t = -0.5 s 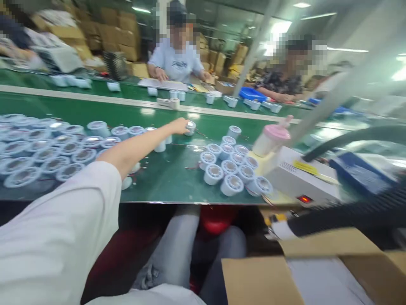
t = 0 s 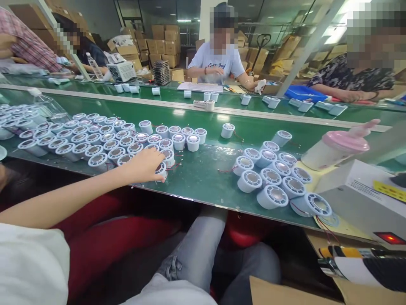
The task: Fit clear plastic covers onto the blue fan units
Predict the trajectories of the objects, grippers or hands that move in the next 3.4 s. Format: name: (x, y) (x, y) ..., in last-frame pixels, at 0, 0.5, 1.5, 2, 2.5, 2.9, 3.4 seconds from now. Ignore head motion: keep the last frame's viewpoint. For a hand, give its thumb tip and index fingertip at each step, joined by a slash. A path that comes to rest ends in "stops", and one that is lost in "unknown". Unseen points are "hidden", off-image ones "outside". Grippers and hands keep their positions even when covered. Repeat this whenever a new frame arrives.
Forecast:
blue fan unit: (159, 172) (198, 214) (253, 251) (253, 264) (253, 267) (251, 269) (251, 272)
clear plastic cover: hidden (276, 288) (256, 253) (255, 266) (255, 270) (254, 272) (254, 275)
left hand: (162, 180)/(162, 161) (204, 189)/(202, 201) (247, 268)/(254, 231) (237, 284)/(264, 244) (233, 284)/(262, 248) (232, 284)/(263, 251) (232, 287)/(266, 258)

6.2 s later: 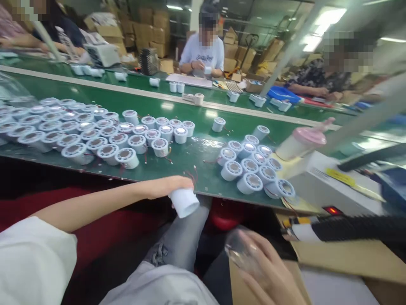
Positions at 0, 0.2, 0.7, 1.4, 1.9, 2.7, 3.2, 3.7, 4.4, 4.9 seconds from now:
blue fan unit: (184, 201) (201, 233) (226, 228) (231, 234) (232, 238) (254, 234) (181, 172) (100, 132) (105, 130) (105, 130)
clear plastic cover: hidden (229, 225) (231, 233) (234, 237) (235, 242) (256, 238) (249, 239) (241, 240) (210, 228) (220, 228)
blue fan unit: (160, 147) (160, 147) (160, 147) (160, 147) (160, 147) (160, 147) (160, 147) (160, 147) (181, 217) (213, 222)
left hand: (193, 184)/(188, 193) (217, 230)/(210, 232) (222, 249)/(235, 219) (221, 252)/(239, 215) (217, 255)/(241, 222) (245, 239)/(257, 217) (183, 188)/(185, 166) (121, 138)/(106, 115) (191, 207)/(187, 210) (215, 243)/(221, 215)

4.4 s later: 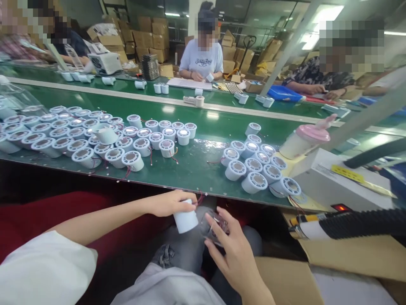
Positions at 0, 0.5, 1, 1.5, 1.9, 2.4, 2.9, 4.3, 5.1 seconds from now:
clear plastic cover: (215, 227) (226, 227) (230, 228) (232, 238) (233, 242) (233, 243) (234, 246) hidden (227, 126)
blue fan unit: (185, 216) (219, 221) (225, 226) (228, 236) (229, 240) (229, 241) (230, 244) hidden (227, 125)
blue fan unit: hidden hidden hidden hidden hidden (162, 158) (162, 158) hidden (149, 152)
left hand: (196, 205)/(192, 209) (220, 242)/(225, 214) (222, 238)/(229, 214) (217, 255)/(238, 221) (215, 257)/(239, 224) (216, 258)/(240, 227) (215, 257)/(241, 231) unknown
right hand: (212, 237)/(207, 215) (229, 226)/(231, 238) (232, 242)/(235, 228) (236, 253)/(239, 232) (242, 249)/(240, 233) (246, 233)/(236, 234) (244, 230)/(220, 241) unknown

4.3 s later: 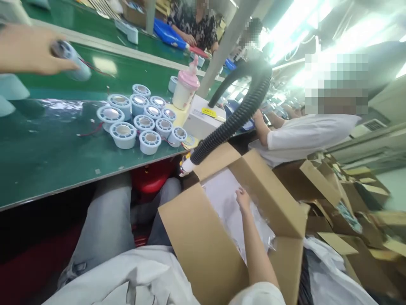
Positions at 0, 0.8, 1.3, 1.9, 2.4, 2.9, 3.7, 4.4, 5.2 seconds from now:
blue fan unit: hidden hidden hidden (101, 239) (116, 221) (120, 221) (122, 232) (124, 231) (123, 224)
clear plastic cover: hidden hidden hidden (183, 219) (127, 223) (125, 221) (128, 231) (130, 231) (129, 224)

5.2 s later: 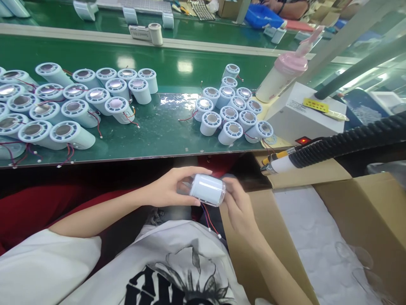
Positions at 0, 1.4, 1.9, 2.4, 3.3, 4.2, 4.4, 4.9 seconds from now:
blue fan unit: (207, 189) hidden (182, 57) stops
clear plastic cover: (211, 191) hidden (182, 61) stops
blue fan unit: (119, 110) hidden (110, 112) (170, 169) (203, 186) (208, 189) (208, 193) (209, 197)
clear plastic cover: hidden hidden hidden (239, 208) (214, 191) (211, 191) (211, 194) (212, 197)

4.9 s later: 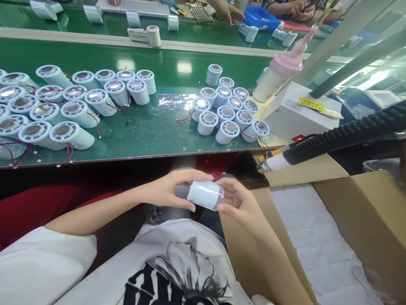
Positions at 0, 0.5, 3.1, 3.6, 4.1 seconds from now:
blue fan unit: (205, 194) (204, 196) (169, 41) stops
clear plastic cover: (209, 195) (208, 196) (169, 45) stops
blue fan unit: (138, 91) (138, 91) (138, 91) (129, 96) (161, 154)
left hand: (191, 211)/(213, 179) (193, 213)/(213, 181) (132, 86)/(118, 83) (139, 107)/(134, 97) (165, 145)/(165, 146)
right hand: (215, 203)/(216, 184) (219, 188)/(214, 187) unknown

